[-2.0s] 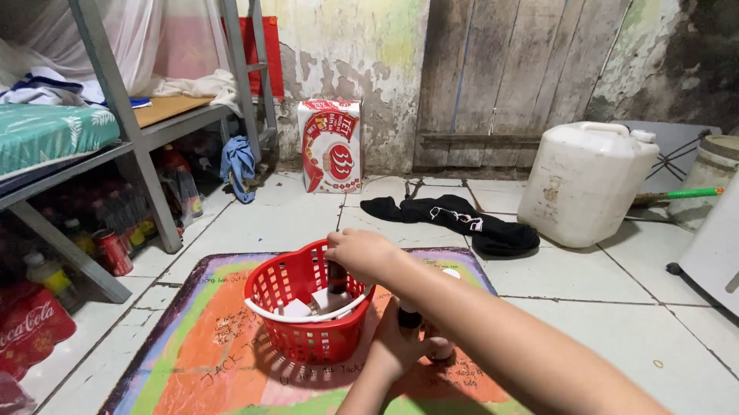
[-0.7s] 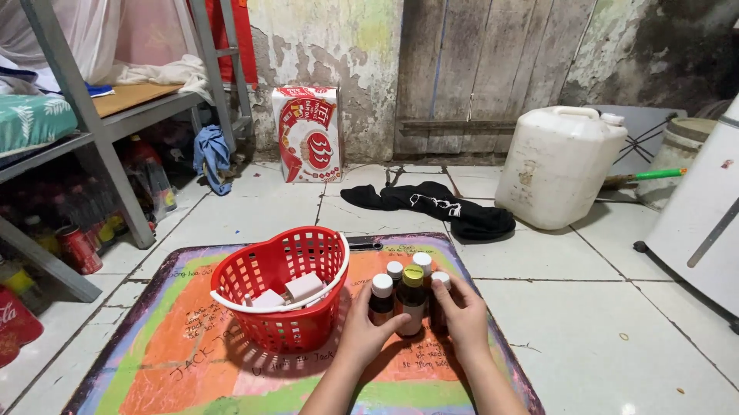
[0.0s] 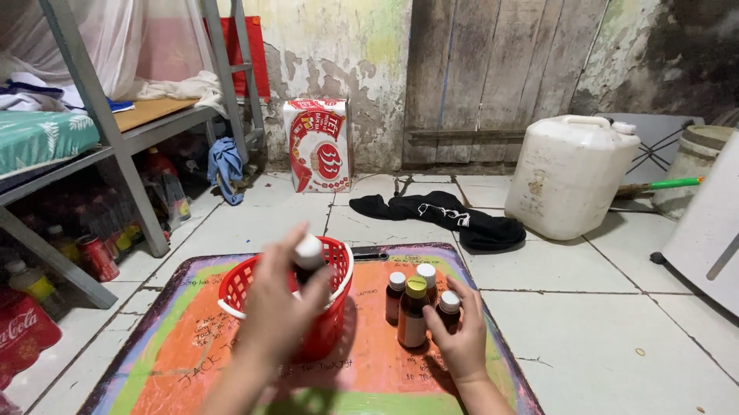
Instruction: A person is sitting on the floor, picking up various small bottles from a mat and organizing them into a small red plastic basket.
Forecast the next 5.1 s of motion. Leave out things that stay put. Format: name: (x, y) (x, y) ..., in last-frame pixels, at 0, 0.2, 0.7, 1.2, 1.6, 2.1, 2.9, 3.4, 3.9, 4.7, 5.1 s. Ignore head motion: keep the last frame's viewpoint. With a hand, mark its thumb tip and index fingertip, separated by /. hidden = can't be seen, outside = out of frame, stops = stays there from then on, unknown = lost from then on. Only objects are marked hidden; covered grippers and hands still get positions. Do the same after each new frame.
small brown bottle with white cap: (448, 314) (426, 322) (426, 322) (426, 322) (426, 322) (426, 322) (426, 322) (426, 322) (426, 322) (429, 327) (324, 255)
brown bottle with white cap and white label: (308, 263) (266, 266) (258, 284) (258, 292) (260, 296) (261, 301) hidden hidden hidden hidden hidden
brown bottle with yellow cap: (413, 314) (413, 314) (401, 316) (280, 264) (280, 279) (277, 278) (290, 284) (290, 287) (291, 289) hidden hidden
small brown bottle with white cap: (395, 300) (395, 300) (395, 300) (395, 300) (395, 300) (395, 300) (395, 300) (395, 300) (321, 234) (293, 284) (284, 286)
larger brown bottle with white cap: (426, 280) (426, 280) (426, 280) (426, 280) (426, 280) (419, 302) (315, 266) (322, 268) stops
left hand: (332, 272)/(306, 223) (277, 260)/(265, 242) (264, 272)/(253, 259) (266, 273)/(259, 250) (247, 289)/(271, 235) (283, 260)/(271, 246) (284, 257)/(286, 245) (299, 262)/(300, 259) (295, 264)/(286, 231) (306, 279)/(297, 263) (302, 274)/(291, 268)
right hand: (428, 311)/(446, 281) (409, 314)/(424, 288) (395, 314)/(411, 290) (269, 262)/(280, 239) (279, 271)/(291, 233) (407, 293)/(402, 272) (309, 261)/(311, 229) (364, 257)/(371, 240) (343, 226)/(343, 210) (440, 321)/(431, 317) (334, 258)/(350, 218)

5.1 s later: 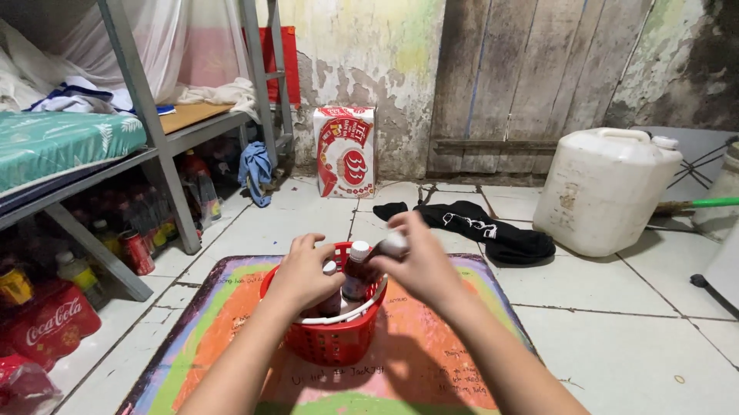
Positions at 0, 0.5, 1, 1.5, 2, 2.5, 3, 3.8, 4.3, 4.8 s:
small brown bottle with white cap: (379, 261) (367, 273) (357, 283) (357, 283) (357, 283) (357, 283) (357, 283) (344, 292) (462, 300) (467, 329)
brown bottle with white cap and white label: hidden hidden hidden hidden (290, 295) (290, 295) (297, 306) (304, 306) (300, 308) (342, 312)
brown bottle with yellow cap: hidden hidden hidden (330, 235) (448, 295) (440, 294) stops
small brown bottle with white cap: (330, 288) (340, 290) (338, 290) (338, 290) (338, 290) (338, 290) (338, 290) (329, 293) (325, 303) (465, 295)
larger brown bottle with white cap: (357, 271) (356, 264) (413, 220) (474, 307) (475, 298) stops
left hand: (339, 277)/(329, 271) (344, 286)/(335, 270) (322, 268)/(336, 252) (339, 230)/(341, 204) (447, 291)/(456, 269) (444, 288)/(433, 249) (305, 286)/(322, 257) (330, 293)/(318, 265) (329, 282)/(314, 266) (451, 285)/(422, 274)
right hand: (374, 263)/(390, 225) (352, 269)/(355, 239) (426, 210)/(445, 184) (465, 296)/(480, 269) (502, 295)/(476, 292) (490, 298)/(473, 298) (511, 289)/(497, 283) (341, 301)/(344, 279) (450, 306)/(481, 258) (457, 340)/(484, 300)

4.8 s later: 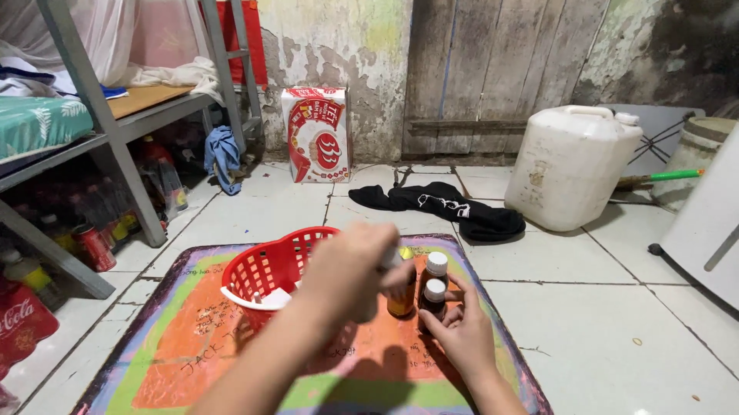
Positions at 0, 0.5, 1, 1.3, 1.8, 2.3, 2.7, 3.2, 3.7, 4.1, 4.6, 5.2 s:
small brown bottle with white cap: (433, 305) (431, 301) (431, 301) (431, 301) (431, 307) (436, 312) (354, 244) (310, 256) stops
brown bottle with white cap and white label: (306, 296) (346, 298) (383, 299) (389, 290) (387, 297) (386, 296) (403, 307) (367, 303) (337, 329) (292, 252) (292, 261) (284, 255)
brown bottle with yellow cap: (401, 288) (401, 288) (401, 288) (401, 288) (401, 288) (401, 288) (401, 288) (401, 288) (401, 288) (401, 288) (401, 288) (393, 275)
small brown bottle with white cap: (390, 267) (422, 303) (417, 303) (426, 300) (419, 303) (399, 306) (367, 315) (367, 315) (367, 315) (367, 315) (367, 315) (398, 303)
larger brown bottle with white cap: (435, 272) (435, 272) (435, 272) (435, 272) (435, 272) (435, 272) (435, 272) (435, 272) (420, 283) (430, 245) (322, 257) (328, 261)
left hand: (411, 263)/(382, 253) (428, 306)/(416, 288) (430, 324)/(362, 281) (432, 318)/(374, 265) (415, 333)/(381, 268) (415, 323)/(387, 277) (416, 326)/(406, 306) (387, 307)/(386, 288) (365, 335)/(345, 303) (303, 257)/(293, 229) (295, 245)/(289, 226) (411, 313)/(403, 289)
right hand: (424, 317)/(450, 277) (450, 313)/(450, 279) (450, 304)/(450, 276) (452, 285)/(447, 267) (443, 291)/(442, 270) (427, 309)/(440, 294) (351, 240)/(357, 217) (314, 257)/(311, 211) (424, 271)/(408, 245) (430, 240)/(431, 218) (319, 248)/(325, 228) (379, 256)/(378, 232)

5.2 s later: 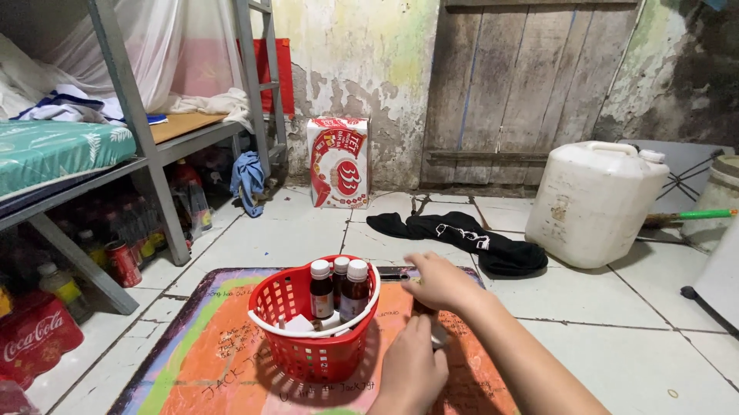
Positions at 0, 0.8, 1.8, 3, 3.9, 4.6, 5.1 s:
brown bottle with white cap and white label: (321, 289) (321, 289) (310, 257) (430, 317) (438, 314) stops
brown bottle with yellow cap: (423, 309) (331, 291) (326, 298) (326, 298) (441, 287) (451, 332) (451, 332)
small brown bottle with white cap: (436, 340) (295, 312) (301, 305) (301, 305) (301, 305) hidden hidden
larger brown bottle with white cap: (356, 290) hidden (443, 293) (462, 296) stops
left hand: (440, 350)/(432, 323) (300, 292)/(300, 261) (315, 253)/(308, 226) (420, 297)/(409, 278) (437, 277)/(425, 246) (334, 277)/(310, 253) (289, 303)/(299, 270)
right hand: (408, 288)/(406, 264) (331, 291)/(334, 247) (439, 264)/(464, 247) (465, 302)/(458, 294) (473, 300)/(455, 298) (477, 299)/(463, 299) (348, 272)/(328, 255)

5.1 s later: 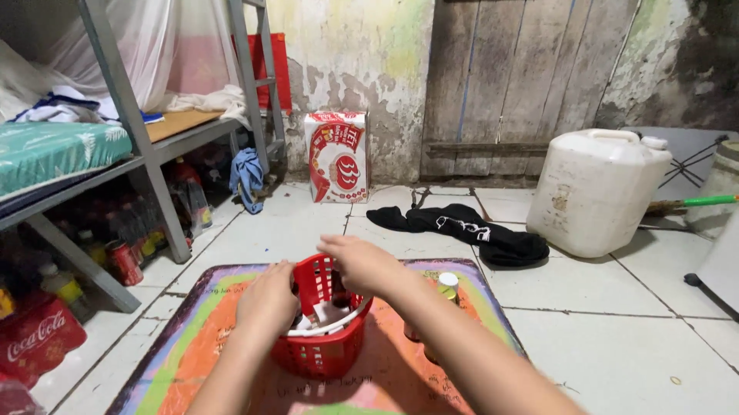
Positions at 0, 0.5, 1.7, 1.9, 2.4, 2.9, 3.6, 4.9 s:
small brown bottle with white cap: (339, 285) (372, 233) (463, 327) (466, 328) (473, 321) (321, 281) (333, 295) (333, 295)
brown bottle with white cap and white label: (411, 331) (411, 331) (411, 331) (411, 331) (411, 331) (411, 331) (411, 331) (296, 297)
small brown bottle with white cap: hidden hidden (413, 323) (417, 330) (409, 325) (373, 313) (299, 286) hidden
left hand: (284, 299)/(293, 266) (280, 299)/(293, 268) (414, 316)/(412, 282) (423, 328)/(421, 298) (434, 333)/(410, 299) (419, 333)/(408, 311) (322, 286)/(303, 262) (287, 293)/(277, 282)
right hand: (341, 267)/(321, 250) (393, 233)/(403, 194) (487, 299)/(461, 293) (482, 302)/(461, 293) (463, 307)/(476, 303) (320, 269)/(334, 257) (410, 271)/(410, 259) (325, 278)/(333, 268)

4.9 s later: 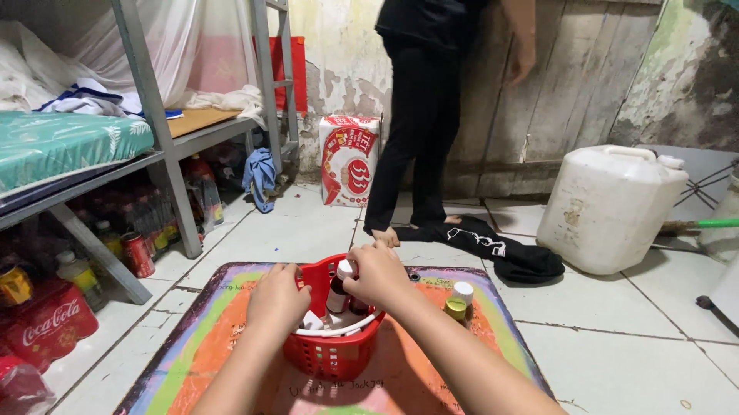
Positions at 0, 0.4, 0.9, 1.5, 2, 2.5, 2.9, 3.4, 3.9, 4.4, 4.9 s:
small brown bottle with white cap: (360, 302) (360, 302) (360, 302) (360, 302) (360, 302) (378, 272) (391, 250) (403, 230) (462, 322) stops
brown bottle with yellow cap: (455, 311) (445, 337) (332, 266) (318, 292) stops
small brown bottle with white cap: hidden hidden hidden hidden hidden hidden hidden (285, 276) (446, 324) (436, 325) (439, 323)
larger brown bottle with white cap: (463, 296) (463, 296) (463, 296) (463, 296) (436, 266) (343, 291) stops
left hand: (308, 290)/(298, 278) (305, 284)/(297, 282) (294, 257)/(298, 262) (323, 258)/(310, 261) (306, 262)/(304, 257) (315, 259)/(303, 273) (295, 307)/(297, 277) (285, 268)/(275, 254) (450, 322)/(449, 304) (446, 347)/(429, 311) (443, 347)/(437, 323)
right hand: (346, 277)/(354, 268) (442, 322)/(444, 309) (341, 248)/(340, 226) (379, 265)/(378, 234) (438, 276)/(430, 245) (343, 283)/(348, 260) (371, 281)/(353, 263) (419, 225)/(442, 190) (458, 311)/(464, 284) (497, 291)/(517, 265) unknown

